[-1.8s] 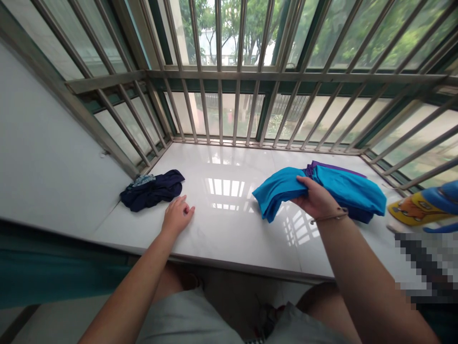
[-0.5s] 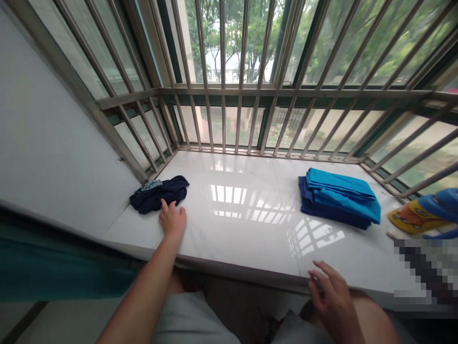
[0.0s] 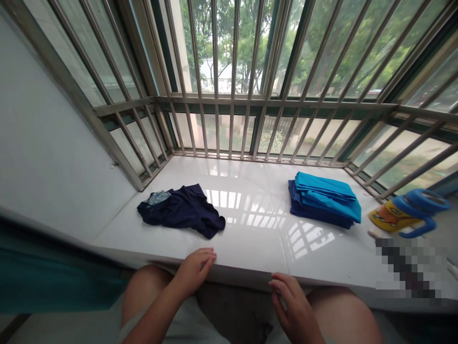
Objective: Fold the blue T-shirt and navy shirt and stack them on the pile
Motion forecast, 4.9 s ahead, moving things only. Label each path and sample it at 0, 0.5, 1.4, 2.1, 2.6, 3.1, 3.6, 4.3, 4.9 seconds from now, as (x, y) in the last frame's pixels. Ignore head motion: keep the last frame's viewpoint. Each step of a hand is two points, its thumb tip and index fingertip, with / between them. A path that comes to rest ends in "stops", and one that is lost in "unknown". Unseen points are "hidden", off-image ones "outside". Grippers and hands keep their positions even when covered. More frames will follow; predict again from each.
navy shirt with patterned shoulders: (182, 210) (185, 209) (219, 245) (223, 263) (229, 258) (236, 254) (230, 235) (235, 240) (233, 241)
left hand: (210, 256)/(217, 257) (163, 209)/(158, 207) (237, 310)/(238, 276) (173, 265)/(178, 256) unknown
right hand: (276, 293)/(269, 284) (260, 317)/(247, 310) (249, 319)/(236, 309) (256, 289)/(249, 286) unknown

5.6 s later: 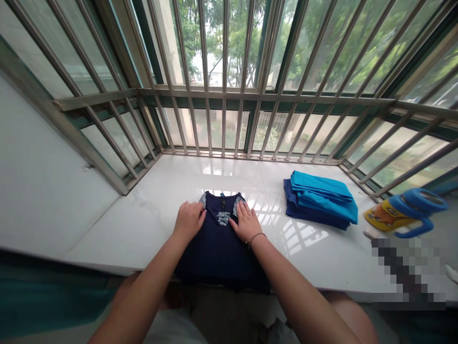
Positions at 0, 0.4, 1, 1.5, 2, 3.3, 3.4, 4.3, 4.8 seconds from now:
left hand: (204, 212)/(202, 213) (206, 199)/(203, 204) (215, 191)/(210, 190) (191, 244)/(198, 244) (206, 217)/(207, 210) (210, 236)/(215, 225) (209, 230)/(214, 225) (203, 217)/(198, 217) (205, 212)/(199, 215)
right hand: (229, 219)/(237, 204) (230, 217)/(236, 204) (240, 191)/(241, 191) (257, 249)/(251, 251) (246, 222)/(247, 215) (236, 331)/(234, 336) (239, 325)/(238, 331) (244, 216)/(243, 215) (248, 219)/(247, 222)

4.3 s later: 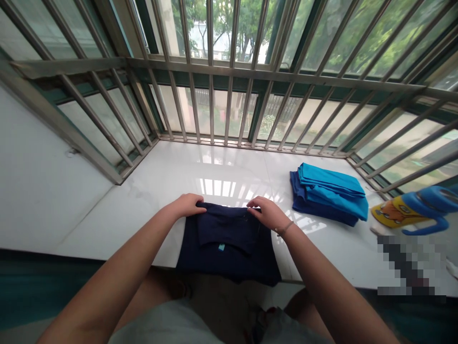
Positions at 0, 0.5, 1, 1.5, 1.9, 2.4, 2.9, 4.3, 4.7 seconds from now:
navy shirt with patterned shoulders: (228, 241) (228, 242) (230, 242) (228, 241) (231, 234) (237, 247) (236, 253) (240, 234) (242, 236)
left hand: (205, 210)/(199, 209) (207, 204)/(200, 207) (206, 204)/(199, 207) (206, 204)/(200, 207) (207, 196)/(201, 197) (193, 229)/(200, 226) (179, 268)/(180, 271) (196, 240)/(193, 242) (203, 231)/(208, 228)
right hand: (249, 209)/(248, 209) (253, 214)/(252, 216) (240, 311)/(236, 311) (253, 223)/(253, 218) (257, 194)/(258, 195) (284, 235)/(277, 231) (289, 275)/(288, 264) (286, 253)/(282, 253) (282, 242)/(281, 245)

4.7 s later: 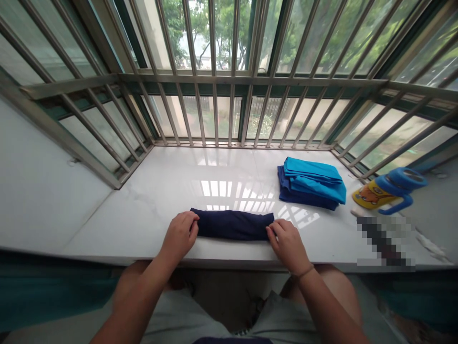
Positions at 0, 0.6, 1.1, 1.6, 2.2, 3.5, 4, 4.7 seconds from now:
navy shirt with patterned shoulders: (232, 225) (228, 223) (231, 225) (234, 218) (232, 208) (221, 231) (221, 222) (221, 221)
left hand: (196, 222)/(201, 220) (202, 217)/(202, 206) (204, 233)/(203, 215) (209, 199)/(207, 202) (246, 239)/(248, 223) (196, 250)/(200, 248) (207, 201)/(206, 199) (204, 205)/(200, 213)
right hand: (267, 227)/(268, 231) (250, 223)/(255, 211) (256, 240)/(255, 219) (261, 199)/(261, 205) (254, 199)/(256, 196) (245, 247)/(246, 255) (243, 209)/(245, 209) (235, 216)/(237, 220)

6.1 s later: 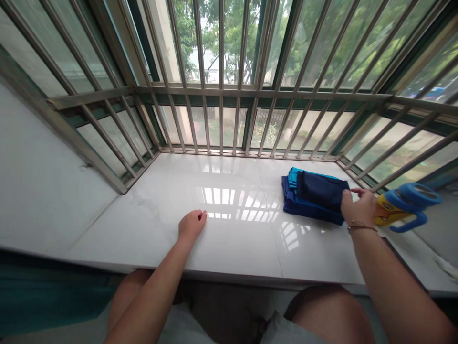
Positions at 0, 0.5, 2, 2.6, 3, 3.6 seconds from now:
left hand: (204, 212)/(201, 223) (204, 213)/(202, 225) outside outside/(272, 337) outside outside
right hand: (341, 193)/(344, 191) (253, 275)/(251, 257) (247, 276)/(249, 251) (242, 276)/(248, 250) (244, 279)/(244, 250) (243, 272)/(245, 245)

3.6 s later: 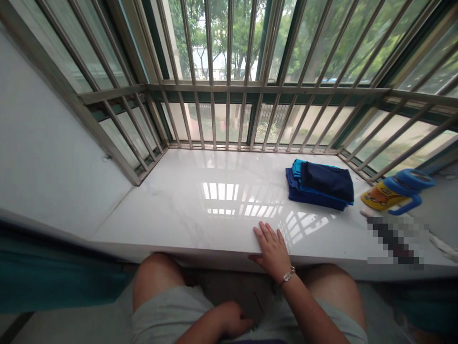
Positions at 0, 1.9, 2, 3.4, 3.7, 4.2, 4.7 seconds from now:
navy shirt with patterned shoulders: (327, 180) (237, 229) (239, 226) (232, 230) (243, 224) (243, 223) (243, 229)
left hand: (252, 324)/(245, 328) (231, 234)/(232, 227) (235, 232)/(239, 226) (205, 207)/(205, 209) stops
right hand: (253, 253)/(253, 229) (258, 234)/(258, 217) (258, 228)/(252, 219) (251, 216)/(249, 215) (283, 205)/(291, 202) (257, 220)/(258, 226) (249, 219)/(246, 220)

